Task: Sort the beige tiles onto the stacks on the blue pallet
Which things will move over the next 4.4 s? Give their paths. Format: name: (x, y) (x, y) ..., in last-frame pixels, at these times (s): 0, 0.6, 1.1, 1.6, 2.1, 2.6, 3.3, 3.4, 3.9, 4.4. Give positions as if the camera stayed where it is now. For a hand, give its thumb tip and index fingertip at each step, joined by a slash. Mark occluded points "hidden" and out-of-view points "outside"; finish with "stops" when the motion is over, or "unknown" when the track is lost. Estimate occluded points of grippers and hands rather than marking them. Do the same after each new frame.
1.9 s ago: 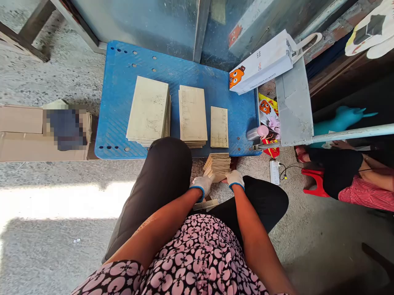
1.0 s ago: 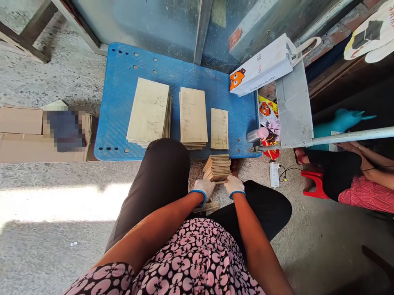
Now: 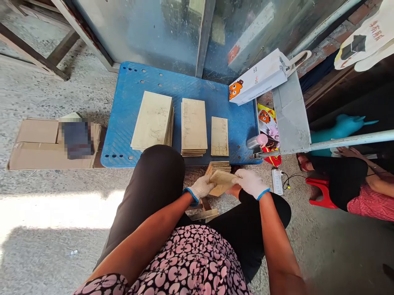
small beige tile: (223, 178) (223, 137) (222, 138) (226, 132) (220, 134) stops
left hand: (214, 185)/(217, 181) (228, 144)/(223, 147) (225, 146)/(221, 148) (220, 166)/(219, 161) (211, 166)/(212, 161) (212, 168)/(213, 164) (215, 166)/(215, 164) (214, 168)/(214, 166) (212, 190)/(218, 185) (212, 192)/(218, 182)
right hand: (234, 182)/(236, 183) (226, 149)/(232, 145) (212, 160)/(229, 144) (215, 137)/(232, 131) (208, 138)/(228, 131) (209, 139)/(225, 131) (229, 136)/(231, 141) (233, 140)/(234, 144) (236, 143)/(235, 148) (237, 139)/(237, 145)

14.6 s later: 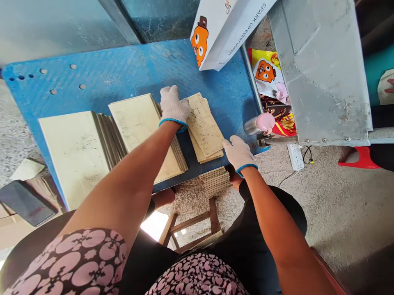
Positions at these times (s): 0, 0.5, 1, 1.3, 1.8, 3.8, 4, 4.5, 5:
small beige tile: hidden hidden hidden hidden (220, 190) (228, 208) (220, 200) (174, 153) (177, 146)
right hand: (225, 141)/(227, 145) (219, 142)/(218, 141) (217, 149)/(219, 139) (221, 136)/(226, 125) (228, 152)/(231, 148) (230, 149)/(234, 150) (223, 154)/(230, 155) (183, 183)/(203, 135) (180, 174)/(197, 131)

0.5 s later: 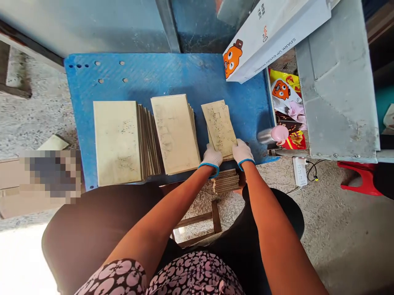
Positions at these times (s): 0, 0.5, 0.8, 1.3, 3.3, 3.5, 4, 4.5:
small beige tile: hidden hidden hidden (228, 191) (238, 207) (236, 195) (204, 145) (206, 141)
right hand: (234, 145)/(232, 144) (231, 151)/(233, 143) (240, 139)/(244, 131) (248, 153)/(249, 151) (251, 151)/(252, 152) (245, 153)/(249, 156) (204, 175)/(227, 135) (201, 167)/(222, 131)

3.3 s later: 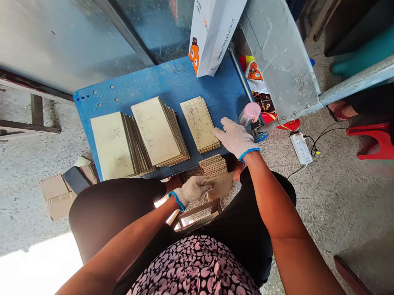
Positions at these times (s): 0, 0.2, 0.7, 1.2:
small beige tile: (219, 185) (206, 171) (169, 133) (173, 130)
left hand: (214, 185)/(211, 188) (200, 171)/(198, 175) (156, 131)/(163, 136) (161, 127)/(167, 132)
right hand: (214, 130)/(219, 132) (205, 132)/(214, 135) (179, 160)/(194, 122) (178, 155)/(189, 119)

